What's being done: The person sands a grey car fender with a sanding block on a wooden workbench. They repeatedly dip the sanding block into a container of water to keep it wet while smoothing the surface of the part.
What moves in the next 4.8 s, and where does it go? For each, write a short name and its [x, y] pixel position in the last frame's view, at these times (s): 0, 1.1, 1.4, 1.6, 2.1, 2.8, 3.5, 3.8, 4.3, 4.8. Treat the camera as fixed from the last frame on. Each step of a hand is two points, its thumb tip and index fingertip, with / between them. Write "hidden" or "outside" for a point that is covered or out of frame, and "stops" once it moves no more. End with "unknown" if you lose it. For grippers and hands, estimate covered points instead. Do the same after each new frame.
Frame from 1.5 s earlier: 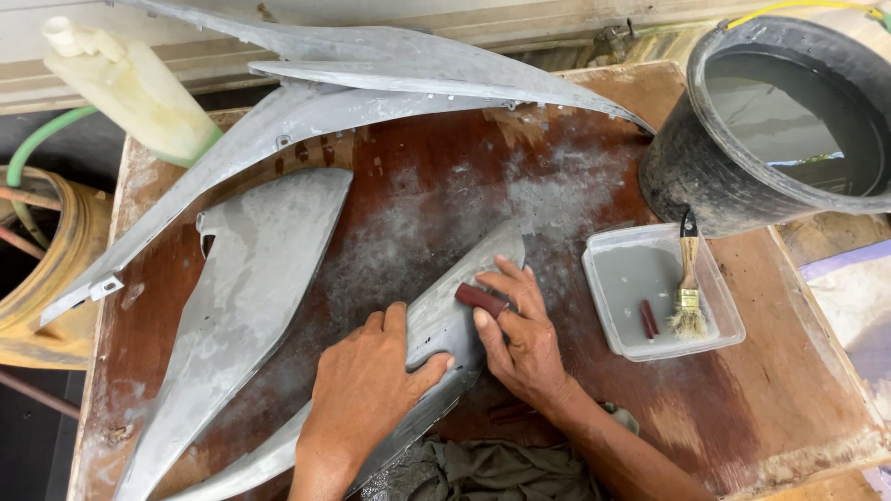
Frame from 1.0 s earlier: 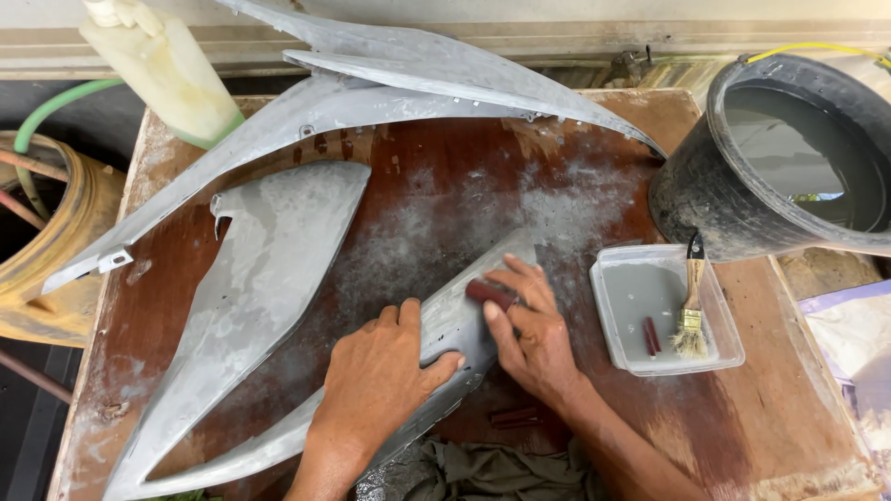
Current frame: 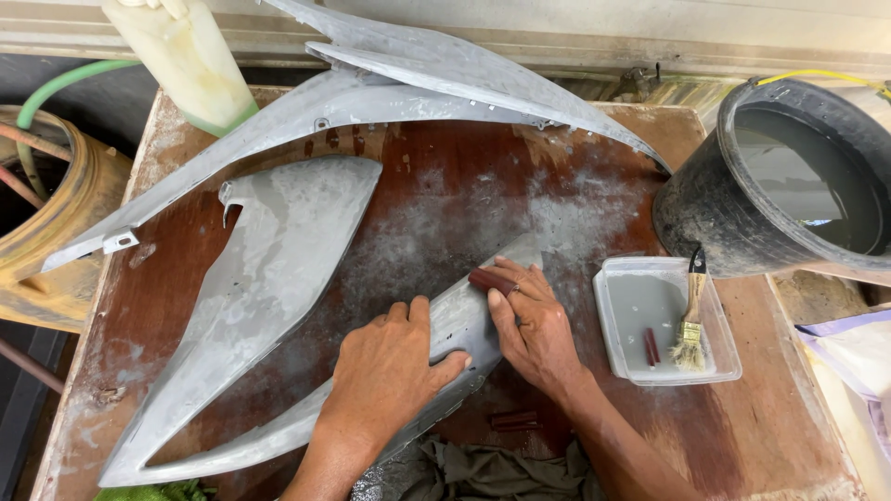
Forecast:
dark red sanding block: [491, 281] [474, 276] [481, 270] [488, 260] [505, 252] [517, 245] [512, 248] [510, 252] [502, 277] [497, 283]
right hand: [490, 298]/[476, 286] [480, 289]/[460, 283] [483, 281]/[466, 276] [489, 270]/[476, 263] [509, 256]/[494, 257] [521, 252]/[510, 251] [517, 258]/[503, 250] [516, 261]/[502, 251] [501, 294]/[484, 282] [498, 299]/[481, 297]

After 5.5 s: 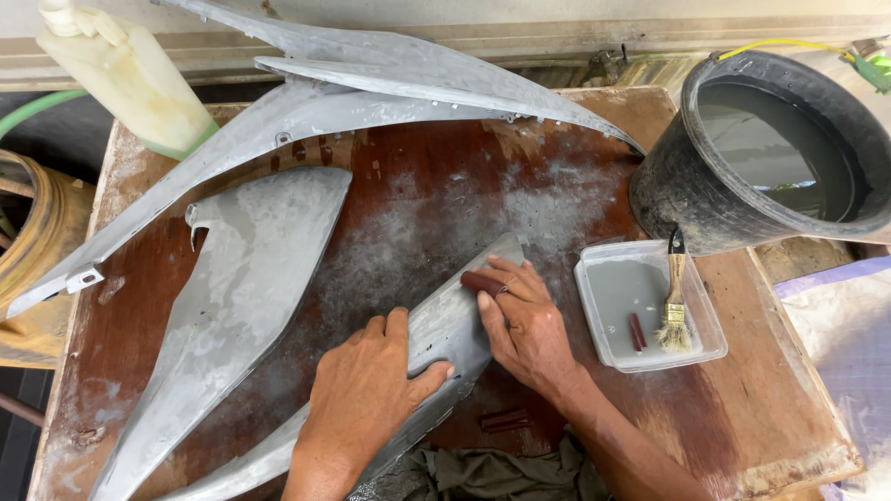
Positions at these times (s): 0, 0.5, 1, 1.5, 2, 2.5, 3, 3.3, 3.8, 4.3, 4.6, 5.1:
dark red sanding block: [483, 284] [477, 294] [479, 291] [482, 293] [495, 289] [493, 294] [490, 295] [489, 293] [488, 284] [488, 273] [479, 266] [471, 260]
left hand: [445, 364]/[396, 336] [446, 364]/[397, 338] [444, 363]/[397, 337] [445, 363]/[396, 337] [446, 362]/[396, 331] [446, 364]/[395, 330] [446, 364]/[394, 329] [445, 363]/[395, 332] [445, 363]/[395, 331] [446, 363]/[394, 330] [443, 362]/[392, 315] [443, 363]/[394, 321]
right hand: [480, 300]/[471, 299] [476, 313]/[461, 308] [479, 308]/[463, 301] [483, 308]/[466, 303] [492, 304]/[480, 302] [492, 311]/[478, 303] [493, 312]/[482, 314] [488, 311]/[472, 297] [490, 302]/[472, 292] [489, 292]/[478, 298] [483, 284]/[485, 305] [477, 272]/[459, 268]

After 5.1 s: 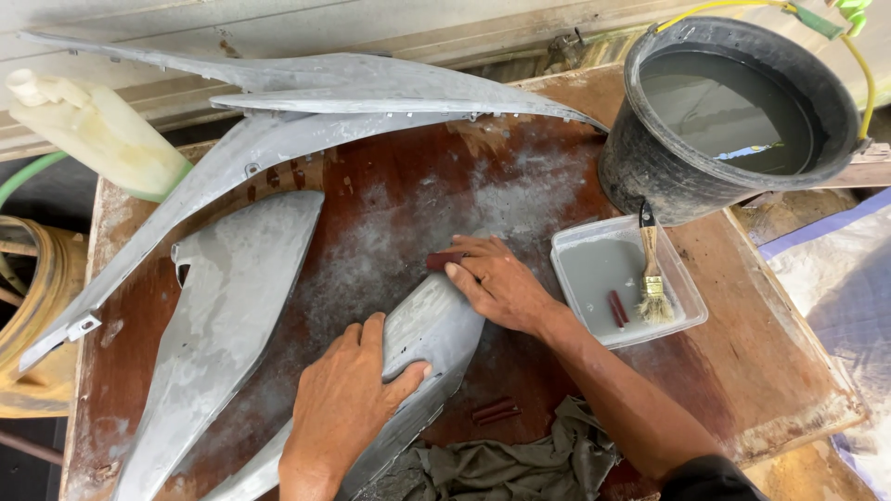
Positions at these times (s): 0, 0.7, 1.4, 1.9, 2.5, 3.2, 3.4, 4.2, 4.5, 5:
dark red sanding block: [445, 260] [482, 232] [498, 234] [495, 233] [486, 251] [480, 261] [466, 276] [456, 296] [446, 299] [459, 297]
grey V-shaped fender panel: [402, 337] [406, 334] [425, 342] [441, 320] [392, 349] [396, 347] [405, 337] stops
left hand: [424, 363]/[376, 329] [425, 363]/[377, 318] [470, 315]/[447, 265] [447, 334]/[417, 283] [381, 368]/[345, 346] [415, 378]/[374, 327] [425, 368]/[380, 320] [422, 355]/[371, 318] [421, 353]/[372, 323] [415, 359]/[373, 321]
right hand: [451, 271]/[436, 270] [485, 240]/[471, 236] [495, 231]/[500, 275] [499, 242]/[483, 237] [487, 264]/[492, 287] [476, 284]/[473, 293] [461, 299]/[448, 276] [454, 317]/[442, 303] [443, 320]/[431, 302] [459, 313]/[443, 297]

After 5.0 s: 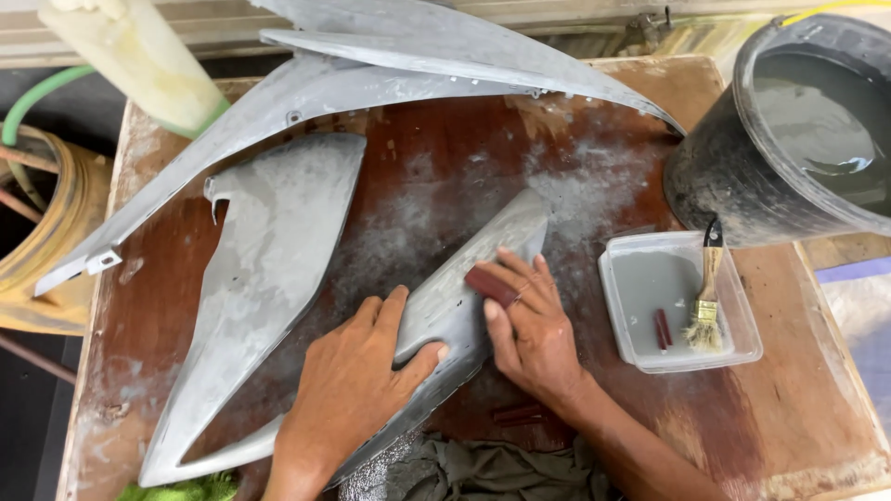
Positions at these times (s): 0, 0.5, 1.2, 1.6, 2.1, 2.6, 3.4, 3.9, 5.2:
dark red sanding block: [491, 287] [494, 278] [458, 305] [466, 293] [445, 312] [444, 311] [459, 291] [468, 297] [478, 298]
grey V-shaped fender panel: [423, 315] [411, 326] [408, 327] [411, 329] [404, 329] stops
left hand: [437, 347]/[395, 298] [429, 363]/[381, 333] [429, 368]/[381, 348] [433, 367]/[379, 345] [428, 367]/[380, 347] [432, 365]/[379, 350] [432, 366]/[379, 349] [433, 368]/[378, 347] [432, 360]/[376, 325]
right hand: [489, 303]/[474, 284] [490, 297]/[475, 277] [455, 327]/[438, 307] [463, 312]/[460, 324] [442, 333]/[428, 320] [443, 333]/[427, 315] [455, 311]/[445, 307] [464, 318]/[456, 319] [476, 320]/[462, 292]

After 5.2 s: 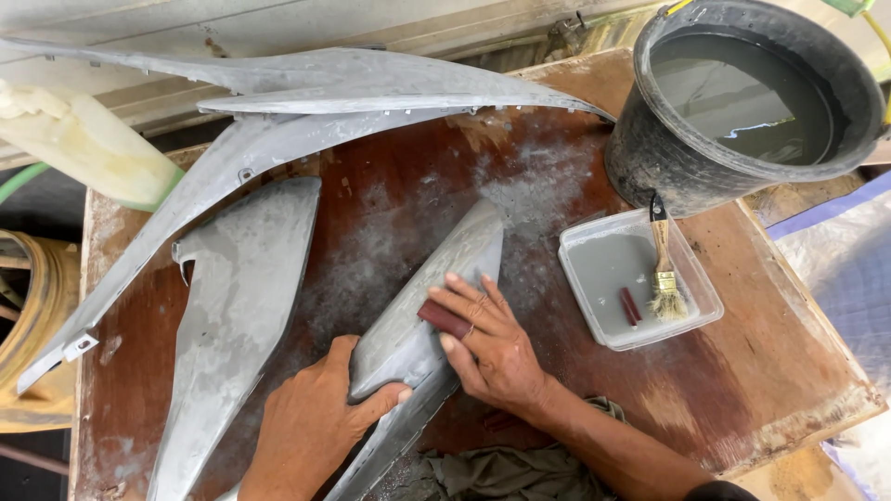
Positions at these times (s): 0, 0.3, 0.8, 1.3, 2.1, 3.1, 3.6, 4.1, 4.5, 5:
dark red sanding block: [444, 319] [464, 282] [438, 308] [428, 319] [428, 293] [396, 288] [359, 328] [353, 335] [363, 327] [388, 311]
left hand: [409, 386]/[354, 362] [408, 386]/[355, 359] [405, 388]/[359, 375] [409, 391]/[356, 381] [410, 395]/[357, 389] [413, 393]/[353, 384] [409, 390]/[331, 330] [408, 392]/[330, 327] [411, 391]/[331, 327] [410, 391]/[364, 358]
right hand: [446, 340]/[428, 316] [462, 303]/[451, 301] [438, 326]/[444, 348] [433, 340]/[415, 329] [425, 313]/[451, 347] [403, 284]/[405, 299] [374, 328]/[386, 338] [369, 343]/[393, 350] [382, 337]/[412, 351] [398, 324]/[385, 321]

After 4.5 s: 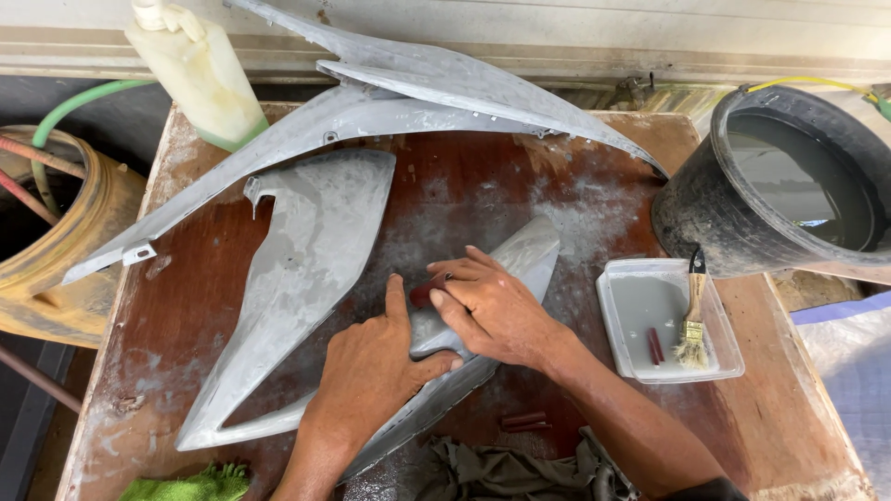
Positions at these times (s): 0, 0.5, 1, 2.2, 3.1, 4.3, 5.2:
dark red sanding block: [426, 291] [449, 282] [469, 266] [485, 267] [526, 273] [510, 288] [487, 318]
grey V-shaped fender panel: [432, 327] [437, 323] [439, 319] [440, 319] [442, 317] [456, 312] [443, 323]
left hand: [460, 359]/[390, 287] [456, 359]/[414, 323] [457, 358]/[423, 297] [461, 359]/[410, 320] [462, 355]/[411, 305] [477, 348]/[423, 285] [476, 363]/[416, 297]
right hand: [443, 304]/[464, 324] [459, 296]/[442, 293] [476, 276]/[466, 281] [484, 283]/[496, 322] [520, 289]/[507, 273] [509, 301]/[498, 289] [484, 332]/[475, 313]

